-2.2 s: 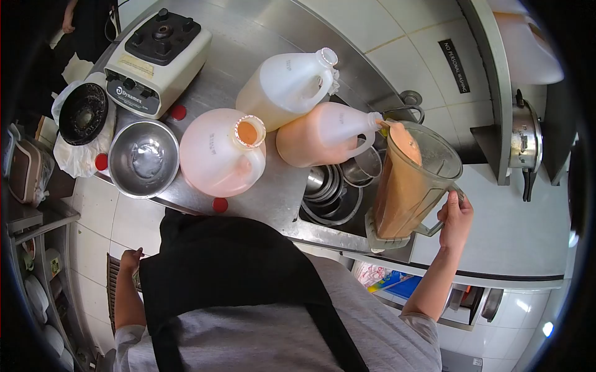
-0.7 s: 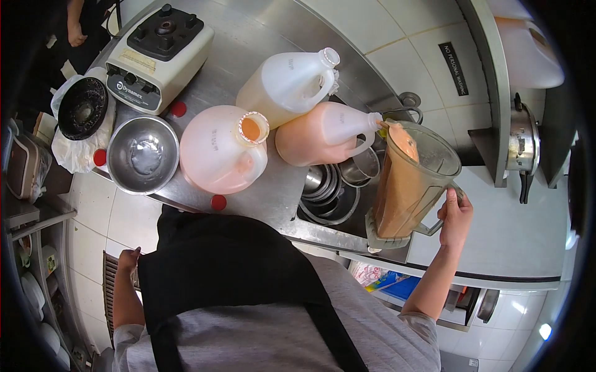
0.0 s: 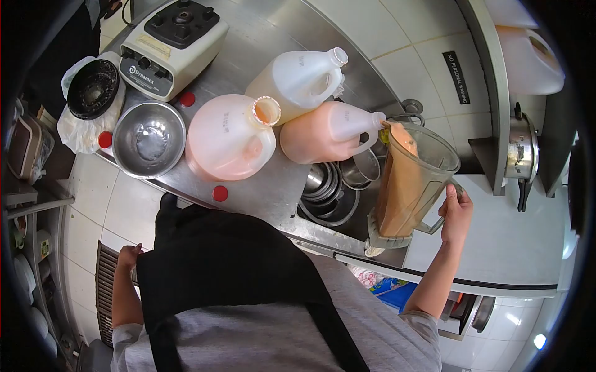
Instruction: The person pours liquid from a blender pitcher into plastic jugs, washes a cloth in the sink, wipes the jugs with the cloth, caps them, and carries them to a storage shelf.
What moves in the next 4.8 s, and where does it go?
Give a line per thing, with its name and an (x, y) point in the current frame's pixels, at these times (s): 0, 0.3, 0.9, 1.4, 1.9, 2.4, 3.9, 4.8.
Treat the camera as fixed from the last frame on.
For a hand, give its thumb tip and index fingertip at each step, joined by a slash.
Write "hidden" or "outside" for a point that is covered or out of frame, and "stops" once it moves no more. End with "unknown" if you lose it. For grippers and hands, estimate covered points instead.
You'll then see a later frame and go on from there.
clear blender pitcher: (412, 183) (411, 182) (413, 181) (414, 182) (415, 182) (416, 183) (418, 182) (396, 182)
left hand: (140, 242)/(140, 251) (140, 251)/(137, 260) (141, 248)/(138, 259) (143, 248)/(140, 259) (144, 249)/(141, 259) (145, 251)/(141, 260) (148, 256)/(143, 265) (252, 216)/(260, 198)
right hand: (451, 180)/(446, 189) (451, 178)/(446, 186) (453, 177)/(450, 191) (455, 176)/(451, 188) (455, 176)/(452, 188) (456, 175)/(453, 187) (456, 173)/(454, 184) (423, 203)/(421, 200)

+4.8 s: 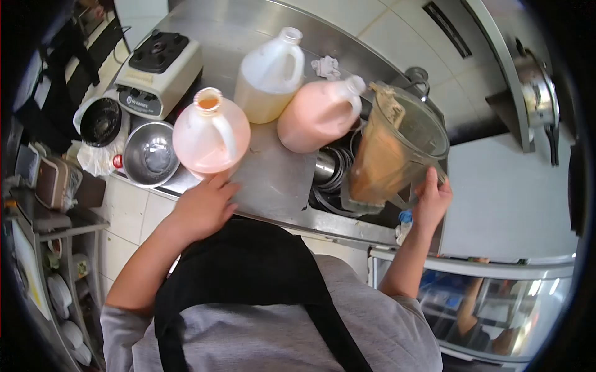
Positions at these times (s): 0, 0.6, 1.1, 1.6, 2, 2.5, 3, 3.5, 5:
clear blender pitcher: (393, 149) (400, 209) (414, 243) (420, 238) (417, 219) (408, 190) (408, 175) (404, 173) (403, 164)
plastic gallon jug: (319, 114) (322, 105) (320, 82) stops
plastic gallon jug: (268, 78) (268, 78) (268, 78) (267, 75) (278, 105) (298, 147) (292, 150) stops
left hand: (232, 204)/(238, 185) (331, 141)/(343, 129) (330, 113)/(341, 108) (305, 55)/(299, 58) (301, 82)/(300, 92) (323, 138)/(315, 132) (207, 216)/(209, 219) (150, 255)/(151, 262) (156, 248)/(155, 256)
right hand: (429, 167)/(428, 164) (419, 238)/(412, 244) (432, 278)/(422, 278) (434, 272)/(424, 275) (436, 247)/(430, 253) (442, 217)/(440, 219) (458, 197)/(455, 200) (459, 190)/(459, 194) (454, 170)/(463, 179)

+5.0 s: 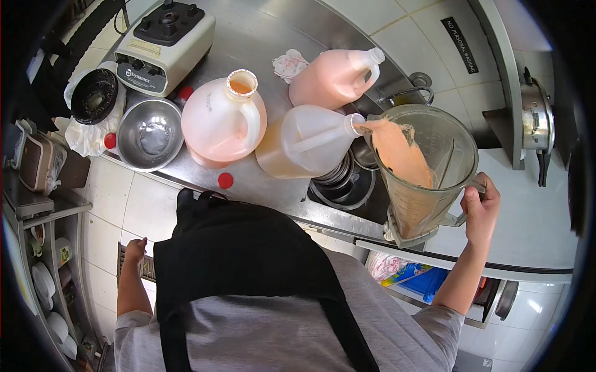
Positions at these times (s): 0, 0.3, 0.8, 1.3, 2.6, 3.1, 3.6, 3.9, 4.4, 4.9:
clear blender pitcher: (421, 172) (422, 172) (424, 173) (427, 172) (432, 172) (432, 171) stops
right hand: (467, 185)/(469, 191) (470, 185)/(471, 190) (472, 185)/(474, 192) (475, 183)/(477, 192) (478, 181)/(480, 184) (479, 179)/(482, 183) (479, 175)/(483, 184) (479, 175)/(484, 183) (481, 176)/(481, 166) (483, 174)/(482, 161)

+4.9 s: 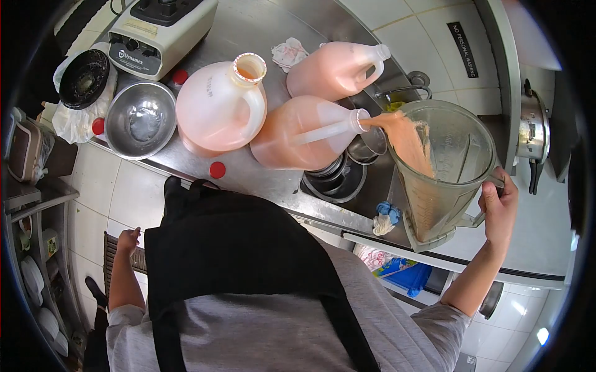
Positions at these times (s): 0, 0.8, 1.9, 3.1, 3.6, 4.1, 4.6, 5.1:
clear blender pitcher: (439, 171) (439, 170) (434, 168) (387, 186) (402, 198) (405, 202) (393, 212) (394, 216)
plastic gallon jug: (304, 133) (304, 133) (304, 133) (304, 133) (310, 129) (296, 87) (278, 54) (278, 54)
left hand: (138, 225)/(137, 234) (139, 226)/(137, 235) (139, 226)/(138, 236) (266, 193)/(264, 192) (332, 190)/(344, 152) (325, 143)/(333, 111) (307, 136)/(309, 123) (269, 184)/(270, 178)
right hand: (485, 179)/(483, 167) (483, 177)/(484, 162) (480, 173)/(481, 176) (424, 213)/(411, 222) (425, 218)/(417, 222) (422, 225)/(414, 226) (407, 236)/(400, 236) (406, 241)/(398, 245)

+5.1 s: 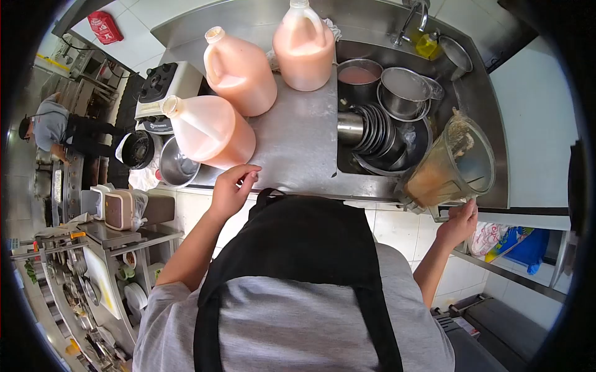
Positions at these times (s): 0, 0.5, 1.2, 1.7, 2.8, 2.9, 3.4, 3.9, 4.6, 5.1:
clear blender pitcher: (447, 166) (442, 167) (439, 134) (372, 83) (336, 74) (336, 74) (338, 74) (332, 68) (368, 86) (358, 106)
plastic gallon jug: (304, 48) (301, 43) (296, 102) (271, 119) stops
left hand: (255, 171)/(258, 166) (333, 21)/(319, 12) (282, 89)/(287, 95) (226, 191)/(227, 187) (210, 193)/(206, 188) stops
right hand: (474, 197)/(464, 206) (472, 199)/(464, 203) (490, 173)/(484, 171) (452, 28)/(461, 52) outside outside outside outside (429, 29)/(443, 46) (466, 161)/(455, 130)

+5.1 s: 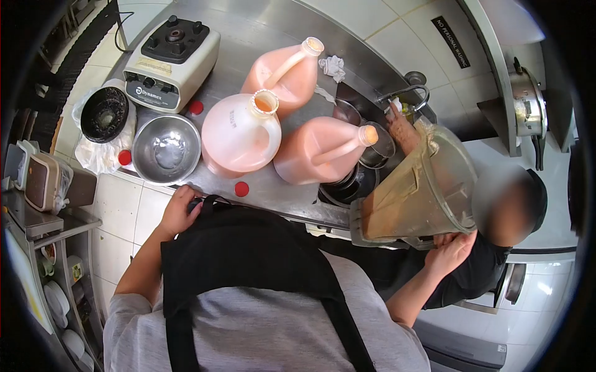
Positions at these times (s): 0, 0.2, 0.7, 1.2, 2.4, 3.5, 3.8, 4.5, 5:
clear blender pitcher: (421, 191) (418, 185) (375, 157) (352, 150) (357, 138) (367, 132) (369, 130) (370, 121) (375, 119)
left hand: (200, 203)/(199, 195) (196, 204)/(199, 195) (161, 197)/(162, 188) (158, 192)/(158, 181) stops
right hand: (471, 235)/(461, 220) (484, 232)/(472, 216) (464, 179)/(449, 166) (444, 149)/(437, 145) (443, 106)/(444, 111) (458, 96)/(455, 99) (461, 88)/(458, 92) (461, 72)/(457, 80) (464, 66)/(461, 73)

